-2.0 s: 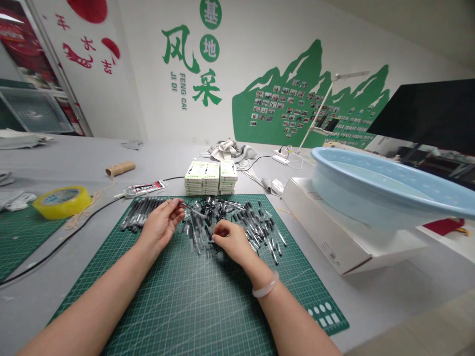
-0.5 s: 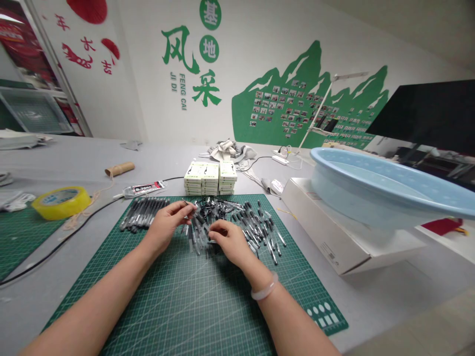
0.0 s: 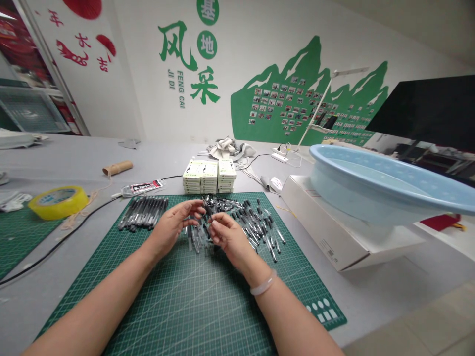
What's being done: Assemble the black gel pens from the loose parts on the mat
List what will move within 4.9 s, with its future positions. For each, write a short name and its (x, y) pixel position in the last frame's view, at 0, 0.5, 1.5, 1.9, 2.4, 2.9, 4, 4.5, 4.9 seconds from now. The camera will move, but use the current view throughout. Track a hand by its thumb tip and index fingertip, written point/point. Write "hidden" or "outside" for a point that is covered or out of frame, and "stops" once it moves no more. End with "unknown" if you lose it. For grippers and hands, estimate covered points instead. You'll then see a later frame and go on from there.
clear-barrel black gel pen: (210, 220) (222, 221) (219, 226) (218, 227) (213, 228) (209, 225) (209, 229) (159, 205) (144, 212)
small silver pen tip: hidden (197, 226) (195, 205) (198, 210) (200, 215) (196, 209) (197, 212) hidden hidden
left hand: (192, 206)/(201, 203) (195, 228)/(201, 226) (193, 209)/(195, 204) (198, 214)/(200, 210) (198, 218)/(200, 214) (198, 213)/(198, 203) (198, 212)/(199, 212) (170, 197)/(174, 199) (155, 206)/(149, 205)
right hand: (213, 224)/(213, 221) (221, 218)/(221, 217) (214, 226)/(213, 225) (216, 226)/(214, 226) (213, 224)/(210, 228) (212, 223)/(209, 231) (211, 223)/(207, 235) (215, 221)/(215, 224) (228, 217)/(226, 217)

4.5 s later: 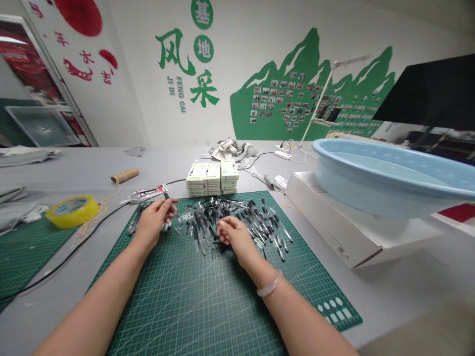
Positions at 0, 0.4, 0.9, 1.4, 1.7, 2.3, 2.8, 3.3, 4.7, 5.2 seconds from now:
clear-barrel black gel pen: (165, 210) (151, 217) hidden hidden hidden hidden hidden hidden hidden hidden
left hand: (175, 201)/(179, 202) (161, 210)/(156, 210) (163, 208)/(159, 208) (175, 211)/(177, 209) (197, 219)/(200, 219) (189, 225)/(192, 224) (192, 224)/(196, 223) (208, 225)/(212, 225) (186, 227)/(190, 223) (187, 224)/(190, 223)
right hand: (219, 222)/(219, 225) (232, 218)/(230, 218) (246, 215)/(243, 213) (248, 222)/(246, 221) (246, 224)/(244, 223) (235, 222)/(235, 221) (233, 216)/(231, 219) (234, 214)/(232, 219) (235, 214)/(235, 217) (241, 224)/(242, 223)

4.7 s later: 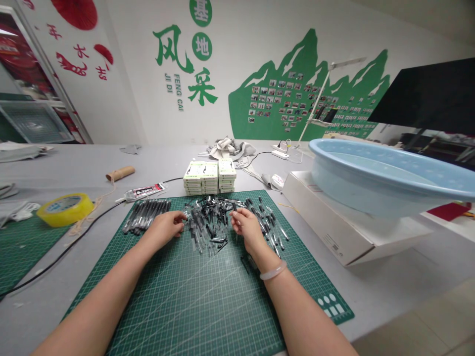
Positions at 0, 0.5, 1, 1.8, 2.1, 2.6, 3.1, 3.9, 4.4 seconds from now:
left hand: (183, 225)/(188, 221) (184, 223)/(187, 221) (185, 222)/(187, 221) (182, 221)/(185, 219) (181, 220)/(184, 218) (176, 220)/(179, 212) (168, 215)/(171, 210) (172, 219)/(174, 215) (173, 219)/(174, 213)
right hand: (232, 213)/(233, 215) (239, 222)/(239, 221) (235, 220)/(236, 220) (241, 220)/(238, 221) (245, 210)/(244, 208) (235, 216)/(233, 216) (238, 211)/(236, 212) (234, 213)/(231, 217) (235, 213)/(232, 217)

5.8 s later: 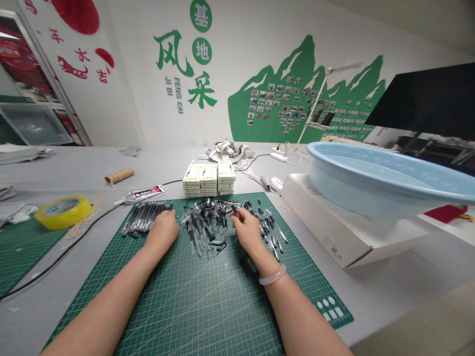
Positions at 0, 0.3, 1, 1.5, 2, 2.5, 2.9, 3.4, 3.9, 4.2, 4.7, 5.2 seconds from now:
clear-barrel black gel pen: hidden hidden hidden hidden hidden (202, 231) (202, 225) (191, 214) (192, 215) (208, 223) (223, 226) (224, 226)
left hand: (171, 221)/(176, 214) (172, 219)/(178, 210) (185, 220)/(188, 217) (199, 229)/(204, 226) (198, 228)/(203, 226) (201, 225)/(205, 225) (205, 217)/(206, 222) (178, 204)/(181, 204) (181, 203)/(184, 205) (201, 215)/(206, 209) (180, 223)/(181, 223) (180, 224)/(184, 223)
right hand: (234, 216)/(232, 220) (230, 216)/(228, 217) (240, 209)/(236, 213) (239, 227)/(241, 224) (246, 233)/(242, 232) (241, 227)/(239, 227) (210, 234)/(209, 234) (209, 229)/(200, 223) (207, 231)/(201, 230) (209, 230)/(210, 229) (218, 221)/(218, 223) (221, 219)/(221, 222)

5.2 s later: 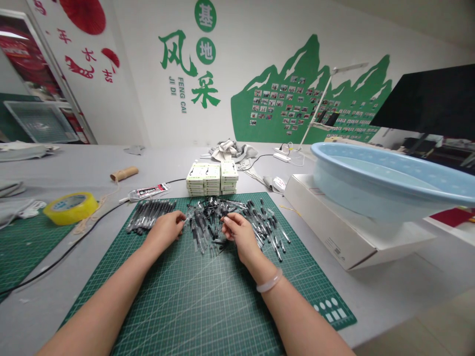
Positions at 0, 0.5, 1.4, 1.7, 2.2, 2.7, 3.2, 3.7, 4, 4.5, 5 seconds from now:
left hand: (184, 222)/(187, 221) (185, 222)/(187, 221) (211, 233)/(215, 234) (218, 241)/(221, 242) (221, 249)/(225, 242) (227, 258)/(234, 249) (224, 250)/(229, 245) (223, 242)/(229, 241) (205, 221)/(208, 214) (192, 204)/(192, 199) (191, 204)/(191, 204)

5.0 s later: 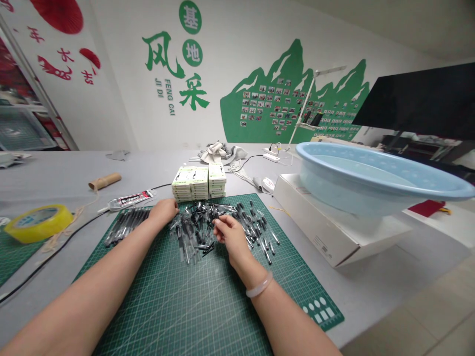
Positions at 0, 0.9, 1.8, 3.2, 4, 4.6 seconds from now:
left hand: (178, 211)/(178, 211) (178, 226)/(182, 227) (196, 222)/(197, 224) (188, 221)/(192, 221) (196, 224)/(196, 226) (196, 213)/(196, 213)
right hand: (215, 220)/(215, 222) (214, 222)/(215, 224) (215, 221)/(216, 224) (215, 221)/(217, 223) (215, 221)/(217, 223) (208, 227)/(208, 227)

